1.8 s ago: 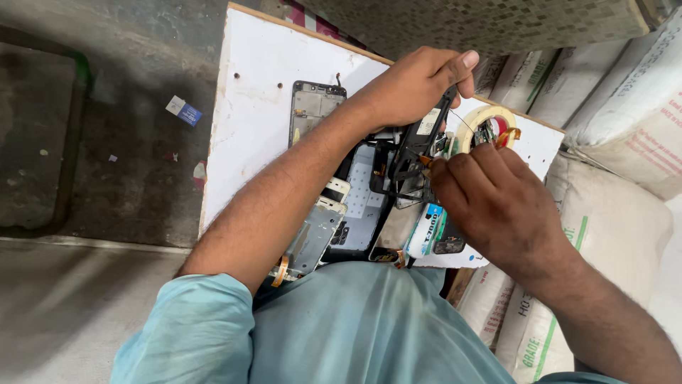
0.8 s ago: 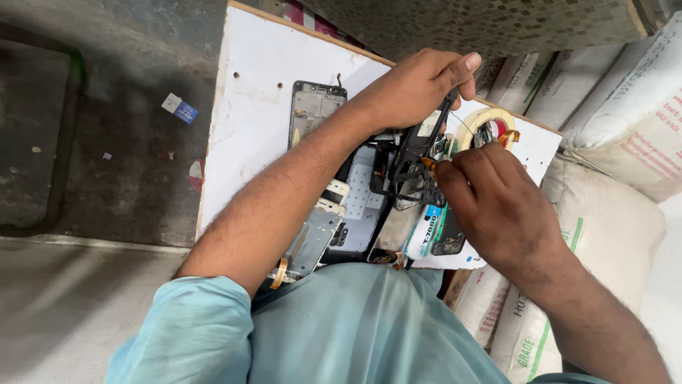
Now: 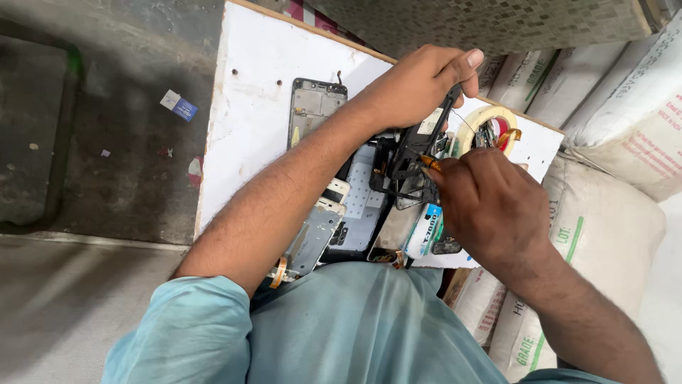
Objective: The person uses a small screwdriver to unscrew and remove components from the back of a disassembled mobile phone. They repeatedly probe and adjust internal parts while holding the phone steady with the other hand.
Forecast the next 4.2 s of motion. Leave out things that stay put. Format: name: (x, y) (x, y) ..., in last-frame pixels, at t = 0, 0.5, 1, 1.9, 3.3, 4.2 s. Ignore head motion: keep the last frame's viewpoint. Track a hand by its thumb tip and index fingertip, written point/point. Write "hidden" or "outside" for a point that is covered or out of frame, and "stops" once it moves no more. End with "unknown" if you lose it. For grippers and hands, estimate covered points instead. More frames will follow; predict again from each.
black phone with open back and white label: (423, 139) (433, 136) (450, 141) (472, 126) (475, 117) (476, 116)
small orange screwdriver: (440, 167) (553, 206) (563, 251) (524, 238) (527, 218) (526, 232)
left hand: (480, 56)/(463, 93) (482, 55)/(476, 96) (490, 81)/(481, 93) (495, 103)/(488, 65) (505, 100)/(487, 52) (509, 96)/(490, 53)
right hand: (435, 173)/(446, 169) (552, 213)/(546, 197) (567, 250)/(559, 247) (519, 242)/(554, 222) (515, 216)/(554, 224) (513, 227)/(549, 236)

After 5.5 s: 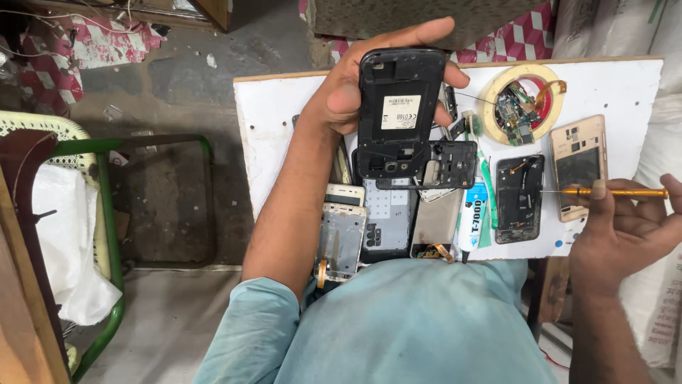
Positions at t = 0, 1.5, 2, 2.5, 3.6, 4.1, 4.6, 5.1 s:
black phone with open back and white label: (397, 113) (397, 113) (397, 89) (392, 92) (394, 97) (400, 97) (393, 110) (393, 99)
small orange screwdriver: (605, 192) (632, 198) (601, 201) (584, 216) (554, 196) (587, 208) (505, 129) (491, 95)
left hand: (331, 110)/(441, 26) (378, 95)/(436, 34) (341, 58)/(429, 44) (341, 61)/(414, 60) (342, 66)/(418, 53) (348, 69)/(426, 53) (341, 105)/(445, 54) (350, 107)/(443, 53)
right hand: (598, 200)/(658, 186) (617, 187)/(627, 190) (586, 202)/(647, 192) (569, 214)/(627, 207) (548, 198)/(593, 193) (579, 204)/(643, 214) (506, 123)/(567, 96) (490, 86)/(549, 66)

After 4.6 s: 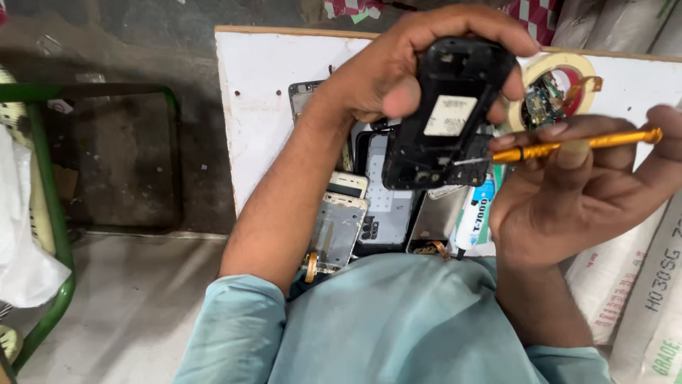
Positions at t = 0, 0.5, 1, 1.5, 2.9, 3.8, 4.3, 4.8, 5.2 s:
black phone with open back and white label: (448, 115) (442, 96) (441, 90) (459, 93) (444, 108) (436, 110) (455, 112) (450, 113) (441, 93)
small orange screwdriver: (565, 148) (550, 103) (591, 127) (657, 192) (597, 210) (586, 217) (620, 224) (612, 174) (552, 134)
left hand: (393, 107)/(516, 47) (390, 103)/(508, 43) (381, 81)/(508, 36) (396, 71)/(515, 40) (377, 85)/(487, 43) (377, 87)/(473, 46) (404, 102)/(490, 54) (420, 112)/(511, 55) (403, 98)/(505, 44)
right hand: (574, 145)/(647, 120) (557, 94)/(627, 78) (590, 133)/(606, 123) (656, 182)/outside (567, 205)/(614, 189) (562, 208)/(584, 200) (588, 220)/(633, 214) (564, 170)/(633, 163) (501, 132)/(566, 122)

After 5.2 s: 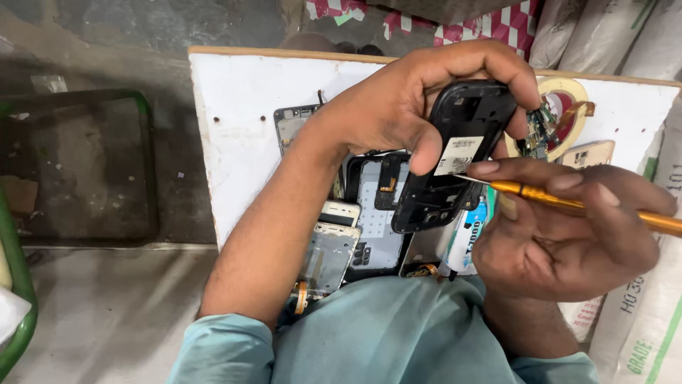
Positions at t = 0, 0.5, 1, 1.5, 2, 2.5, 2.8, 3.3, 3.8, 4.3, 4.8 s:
black phone with open back and white label: (454, 156) (452, 156) (453, 154) (454, 153) (454, 153) (460, 156) (464, 161) (460, 171) (454, 173) (452, 180) (430, 204)
small orange screwdriver: (575, 205) (571, 187) (567, 182) (564, 172) (566, 171) (604, 146) (618, 139) (632, 143) (622, 135) (615, 145) (570, 195)
left hand: (416, 170)/(521, 98) (411, 170)/(511, 107) (415, 167)/(514, 106) (428, 172)/(517, 104) (431, 168)/(518, 103) (423, 167)/(518, 106) (426, 171)/(534, 97) (425, 175)/(541, 88) (423, 181)/(537, 105) (477, 167)/(525, 133) (468, 209)/(509, 176)
right hand: (515, 192)/(594, 198) (502, 174)/(582, 163) (499, 170)/(581, 155) (499, 165)/(567, 153) (504, 163)/(578, 149) (574, 147)/(637, 124) (563, 142)/(655, 113) (567, 136)/(662, 129) (560, 132)/(648, 124) (564, 147)/(633, 133) (536, 197)/(575, 184)

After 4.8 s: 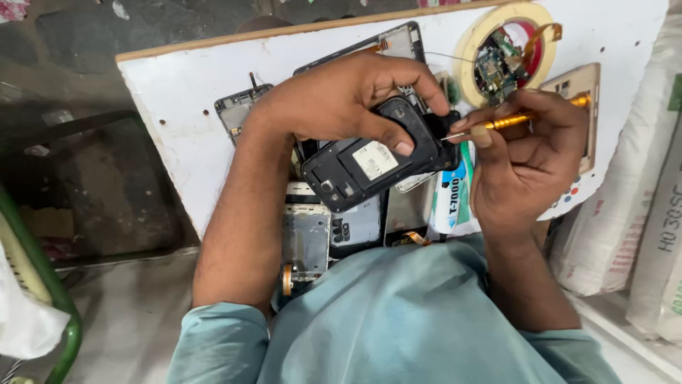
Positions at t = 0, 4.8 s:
small orange screwdriver: (517, 119) (484, 142)
right hand: (481, 128)/(523, 106) (473, 140)/(481, 129)

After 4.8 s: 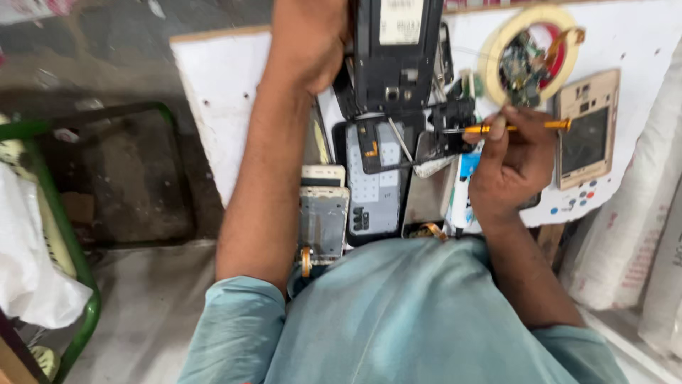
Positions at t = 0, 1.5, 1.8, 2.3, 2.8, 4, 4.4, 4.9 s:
black phone with open back and white label: hidden (380, 89) (390, 73) (370, 64) (365, 55) (396, 67) (402, 71) (419, 84)
small orange screwdriver: (508, 128) (659, 214) (648, 226) (604, 225) (590, 219) (591, 221) (605, 221) (617, 219)
right hand: (497, 126)/(505, 116) (642, 208)/outside (619, 221)/outside (594, 226)/(641, 216) (582, 221)/(618, 215) (585, 221)/(619, 216) (602, 225)/(643, 214) (624, 222)/(656, 209)

